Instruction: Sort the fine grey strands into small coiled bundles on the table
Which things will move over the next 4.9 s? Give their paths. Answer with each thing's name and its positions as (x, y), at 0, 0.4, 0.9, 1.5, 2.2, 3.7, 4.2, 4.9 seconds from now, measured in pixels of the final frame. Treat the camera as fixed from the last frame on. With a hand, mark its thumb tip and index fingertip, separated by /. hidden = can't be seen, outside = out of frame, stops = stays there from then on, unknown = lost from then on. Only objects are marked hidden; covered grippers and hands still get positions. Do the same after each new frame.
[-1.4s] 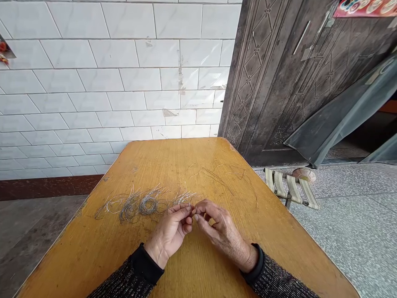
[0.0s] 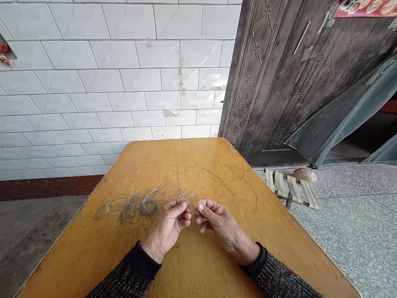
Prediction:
thin grey wire strand: (193, 207) (194, 198) (192, 200) (191, 208) (192, 210) hidden hidden hidden
thin grey wire strand: (218, 177) (218, 177) (218, 177) (218, 177) (218, 177) (218, 177) (228, 177) (209, 173)
left hand: (190, 205)/(188, 206) (192, 205)/(191, 210) (187, 203)/(188, 201) (189, 209)/(191, 208) (190, 211)/(191, 211) (189, 207)/(188, 211) (193, 210)/(191, 217) (169, 188)/(171, 185)
right hand: (200, 205)/(197, 214) (203, 199)/(200, 201) (195, 203)/(198, 208) (207, 195)/(201, 191) (208, 199)/(204, 198) (245, 177)/(242, 178) (233, 188)/(234, 191) (231, 179)/(228, 185)

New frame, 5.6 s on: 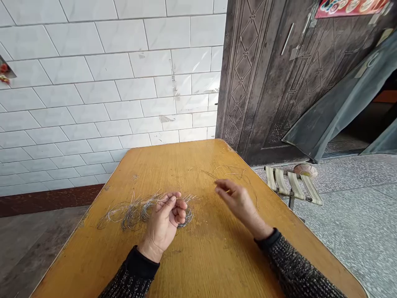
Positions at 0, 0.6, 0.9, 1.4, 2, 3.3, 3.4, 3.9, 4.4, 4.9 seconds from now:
thin grey wire strand: (200, 175) (188, 210) (189, 209) (194, 198) (193, 200) (187, 194) (189, 195) (195, 206) (194, 209) (194, 213)
left hand: (178, 197)/(179, 196) (189, 206)/(194, 204) (192, 209)/(197, 209) (190, 205)/(191, 207) (190, 206)/(191, 207) (190, 207)/(196, 199) (191, 208)/(197, 200) (196, 211)/(203, 208) (198, 213)/(204, 222) (199, 219)/(200, 235)
right hand: (217, 189)/(214, 184) (198, 219)/(188, 216) (199, 214)/(188, 211) (204, 198)/(199, 200) (207, 197)/(203, 201) (206, 209)/(198, 209) (207, 209)/(198, 210) (201, 214)/(197, 214) (200, 220)/(197, 219) (201, 216)/(200, 222)

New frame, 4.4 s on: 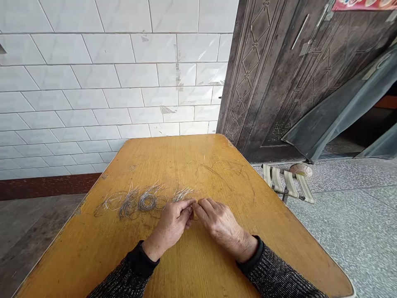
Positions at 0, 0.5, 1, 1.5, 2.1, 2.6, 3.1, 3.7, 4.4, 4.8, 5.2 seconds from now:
thin grey wire strand: (194, 201) (193, 205) (193, 199) (192, 202) (193, 202) (199, 205) (200, 206) (198, 203) (197, 201) (200, 211) (201, 212)
left hand: (197, 205)/(202, 215) (197, 212)/(197, 226) (190, 203)/(196, 204) (192, 204)/(192, 208) (192, 208)/(190, 210) (197, 214)/(196, 214) (198, 213)/(198, 213) (193, 207)/(191, 204) (193, 205)/(191, 203) (195, 209)/(195, 213) (198, 213)/(197, 215)
right hand: (197, 212)/(195, 211) (199, 209)/(198, 214) (196, 206)/(199, 209) (197, 203)/(200, 208) (195, 204)/(198, 210) (203, 195)/(203, 204) (204, 196)/(205, 203) (202, 197)/(202, 203) (202, 196)/(201, 201) (201, 204)/(200, 209) (198, 206)/(198, 208)

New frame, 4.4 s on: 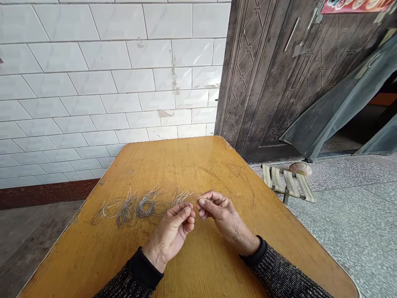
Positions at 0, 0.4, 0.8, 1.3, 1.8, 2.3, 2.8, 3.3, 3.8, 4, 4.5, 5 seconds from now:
thin grey wire strand: (196, 206) (199, 216) (200, 217) (191, 205) (188, 210) (192, 210) (191, 204) (191, 207) (191, 213) (192, 217) (194, 217) (195, 220)
left hand: (192, 210)/(190, 207) (194, 215)/(194, 218) (197, 219)/(196, 221) (187, 203)/(185, 205) (188, 206)/(185, 207) (186, 206)/(187, 205) (187, 205)/(184, 205) (184, 206)/(182, 205) (188, 215)/(186, 213) (190, 218)/(185, 219) (189, 216)/(183, 221) (187, 218)/(187, 225)
right hand: (201, 200)/(200, 206) (200, 209)/(199, 214) (197, 211)/(197, 213) (198, 205)/(194, 208) (190, 213)/(191, 217) (194, 210)/(197, 220) (191, 211)/(196, 221) (194, 211)/(195, 219) (197, 217)/(199, 225) (197, 220)/(199, 227) (196, 223)/(200, 227) (200, 225)/(201, 230)

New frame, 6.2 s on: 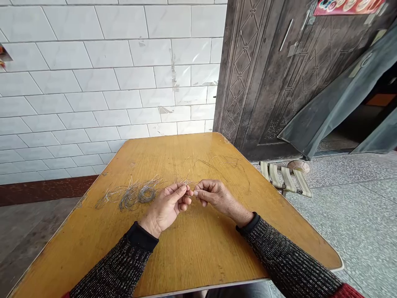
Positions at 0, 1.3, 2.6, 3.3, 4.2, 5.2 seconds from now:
left hand: (189, 188)/(189, 191) (190, 191)/(187, 194) (185, 186)/(187, 187) (173, 180)/(171, 177) (179, 184)/(178, 181) (182, 186)/(182, 185)
right hand: (192, 192)/(198, 197) (198, 183)/(206, 185) (193, 185)/(199, 196) (196, 184)/(200, 193) (219, 173)/(221, 181) (227, 167)/(226, 168)

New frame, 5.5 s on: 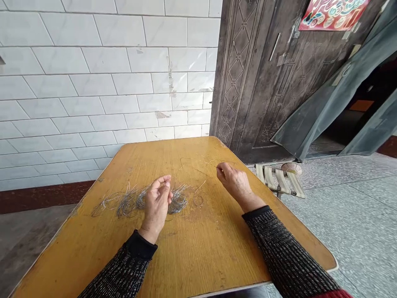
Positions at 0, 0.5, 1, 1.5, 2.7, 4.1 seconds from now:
thin grey wire strand: (203, 166) (198, 170) (186, 183) (181, 184) (182, 180) (190, 194)
left hand: (171, 184)/(172, 179) (178, 189)/(181, 184) (177, 186)/(178, 187) (181, 190)/(182, 192) (185, 191)/(189, 189) (188, 200)/(193, 209)
right hand: (220, 170)/(219, 171) (216, 175)/(212, 173) (195, 188)/(191, 186) (193, 187)/(189, 196) (197, 190)/(187, 185) (197, 196)/(192, 199)

